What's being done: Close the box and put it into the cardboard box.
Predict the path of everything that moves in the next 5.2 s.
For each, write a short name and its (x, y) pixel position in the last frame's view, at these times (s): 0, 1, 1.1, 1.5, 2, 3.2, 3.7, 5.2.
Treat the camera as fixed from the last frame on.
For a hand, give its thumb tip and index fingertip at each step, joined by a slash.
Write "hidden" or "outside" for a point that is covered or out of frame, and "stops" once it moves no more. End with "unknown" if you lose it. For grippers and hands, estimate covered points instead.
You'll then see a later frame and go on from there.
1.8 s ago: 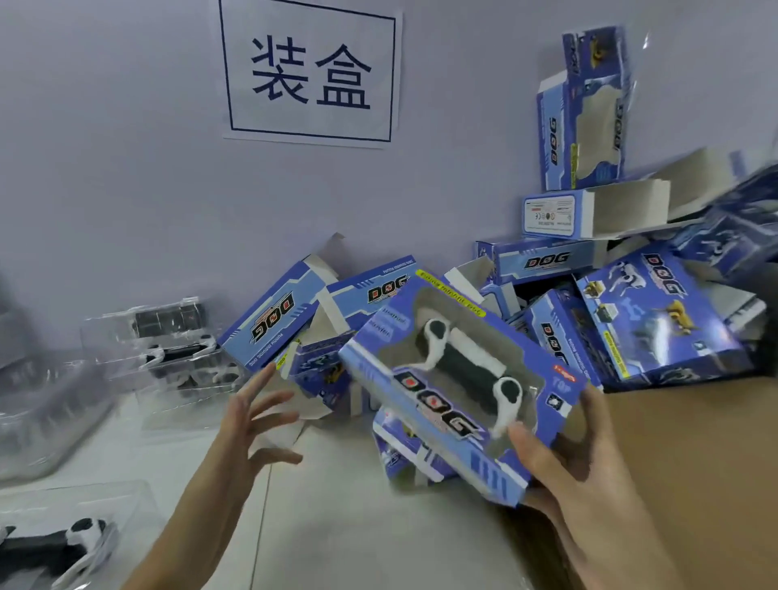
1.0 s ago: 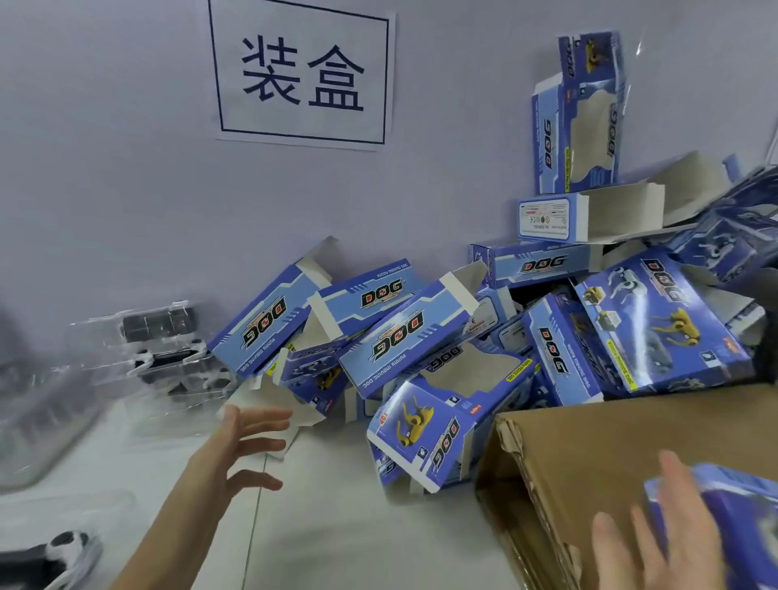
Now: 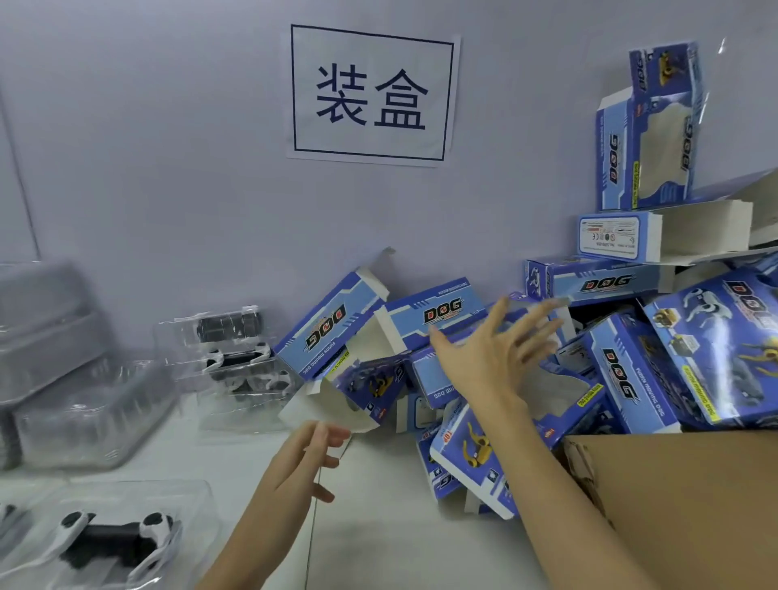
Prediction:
blue DOG toy box: (474, 350) (440, 370) (436, 372) (406, 411) (403, 463) (381, 476) (382, 484) (380, 488)
left hand: (319, 428)/(349, 439) (347, 427)/(351, 403) (336, 422)/(358, 413) (342, 430)/(364, 431) (388, 490)/(344, 403) (360, 510)/(354, 425) outside/(213, 446) unknown

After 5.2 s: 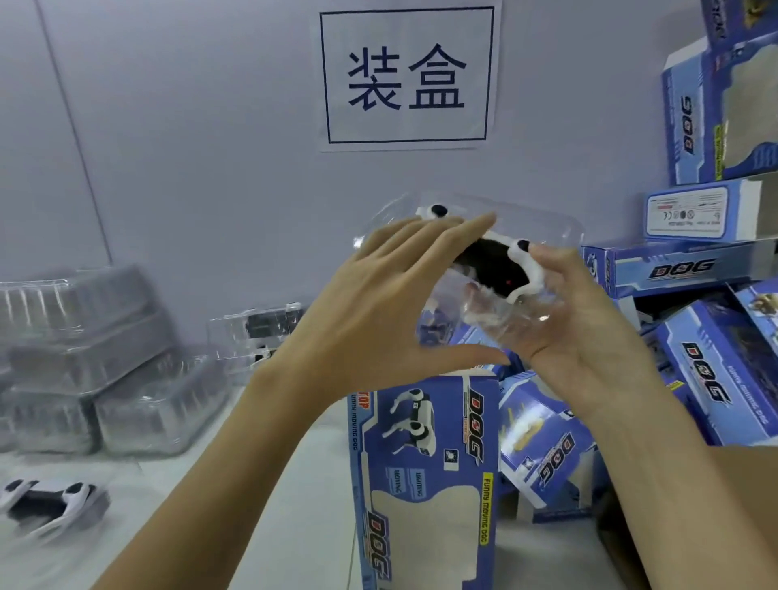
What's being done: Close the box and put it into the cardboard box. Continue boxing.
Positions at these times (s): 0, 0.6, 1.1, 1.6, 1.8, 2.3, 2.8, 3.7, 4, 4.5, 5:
blue DOG toy box: (425, 487) (415, 484) (422, 488) (416, 492) (416, 492) (430, 511) (423, 505) (431, 509) (435, 506) (424, 513) (425, 525)
robot dog in clear plastic tray: hidden (465, 294) (433, 302) (395, 303) (386, 314) (407, 301) (398, 338) (439, 561) (441, 563) (427, 471) (428, 471)

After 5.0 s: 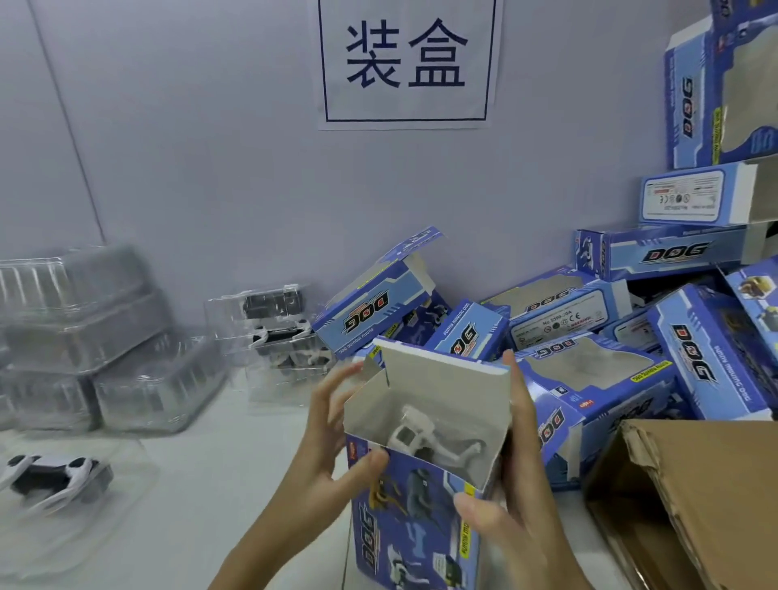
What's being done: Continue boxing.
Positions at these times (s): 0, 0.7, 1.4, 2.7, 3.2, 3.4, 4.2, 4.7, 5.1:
blue DOG toy box: (423, 493) (441, 496) (431, 503) stops
left hand: (390, 442)/(359, 363) (423, 457)/(392, 385) (408, 447)/(370, 402) (390, 430)/(394, 403) (388, 422)/(400, 420) (396, 426)/(389, 426) (371, 412)/(362, 446) (365, 413)/(378, 391) (381, 429)/(385, 411)
right hand: (458, 501)/(503, 364) (483, 442)/(503, 376) (486, 425)/(456, 420) (473, 424)/(468, 393) (473, 433)/(466, 411) (469, 439)/(459, 424) (446, 444)/(451, 412) (452, 435)/(450, 417) (450, 442)/(451, 429)

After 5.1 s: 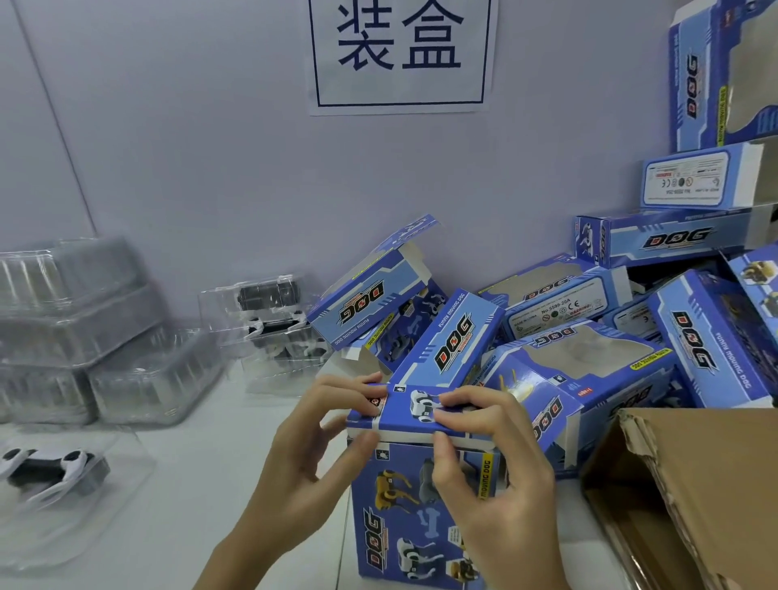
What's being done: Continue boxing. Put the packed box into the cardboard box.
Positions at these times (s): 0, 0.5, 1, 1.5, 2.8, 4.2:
blue DOG toy box: (423, 493) (421, 492) (422, 487) (419, 484) (413, 494) (403, 459)
left hand: (371, 420)/(376, 402) (373, 421)/(368, 409) (354, 404)/(345, 404) (358, 406)/(347, 420) (385, 437)/(359, 406) (328, 387)/(322, 373)
right hand: (442, 433)/(443, 421) (431, 442)/(436, 411) (436, 434)/(436, 413) (431, 429)/(425, 413) (388, 460)/(352, 400) (422, 528)/(453, 421)

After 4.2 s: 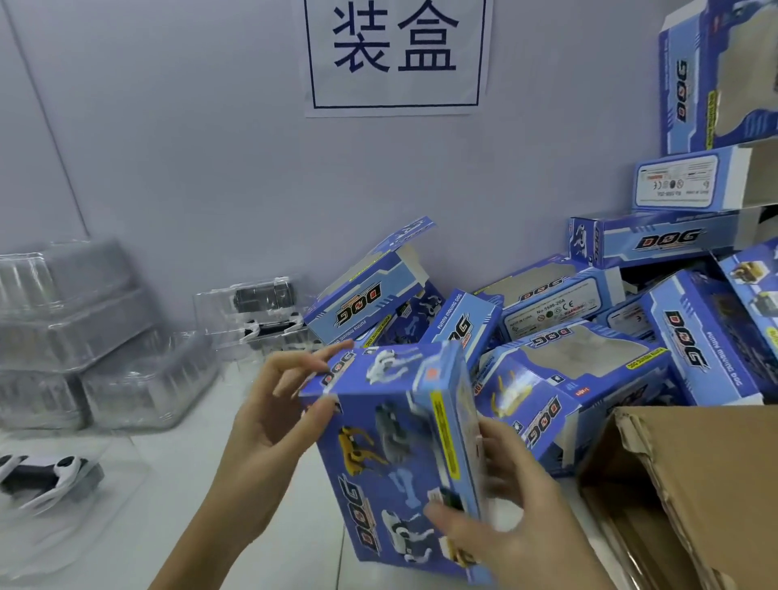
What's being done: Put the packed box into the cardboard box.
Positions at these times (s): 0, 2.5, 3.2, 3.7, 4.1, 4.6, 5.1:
blue DOG toy box: (462, 326) (462, 326) (418, 392) (412, 390) (387, 334) (405, 428) (380, 419)
left hand: (328, 388)/(321, 375) (394, 451)/(386, 382) (392, 458)/(382, 413) (390, 444)/(379, 393) (341, 423)/(271, 331) (387, 434)/(368, 388) (407, 456)/(325, 361)
right hand: (423, 528)/(452, 421) (575, 453)/(565, 455) (440, 406)/(449, 310) (440, 380)/(392, 343) (385, 393)/(415, 330) (444, 446)/(464, 388) (422, 468)/(455, 395)

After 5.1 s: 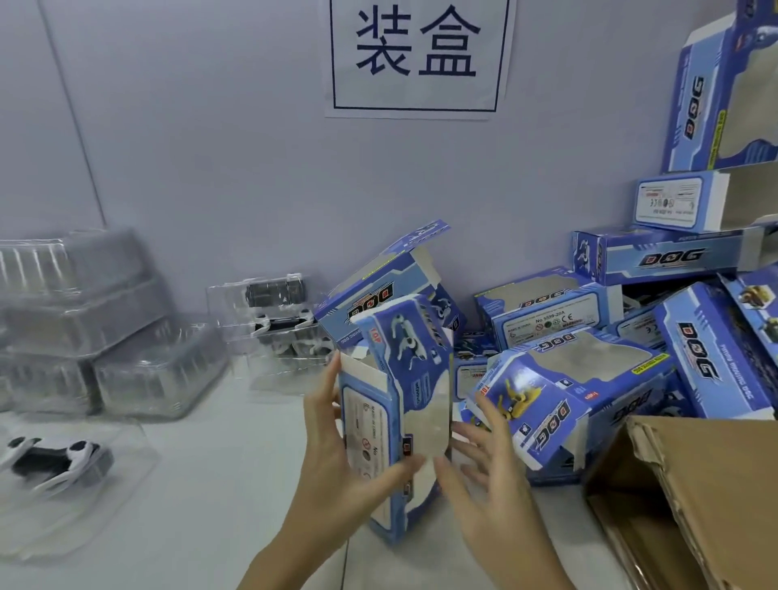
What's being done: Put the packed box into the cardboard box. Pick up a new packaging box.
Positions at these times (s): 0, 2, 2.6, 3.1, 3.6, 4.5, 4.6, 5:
blue DOG toy box: (396, 416) (393, 441) (393, 441) (393, 441) (408, 451) (415, 458) stops
robot dog in clear plastic tray: (44, 462) (295, 246) (410, 249) (510, 252) (470, 245) (464, 302) (462, 300) (422, 314)
left hand: (418, 455)/(339, 358) (334, 267)/(329, 213) unknown
right hand: (431, 468)/(466, 397) (495, 378)/(535, 324) unknown

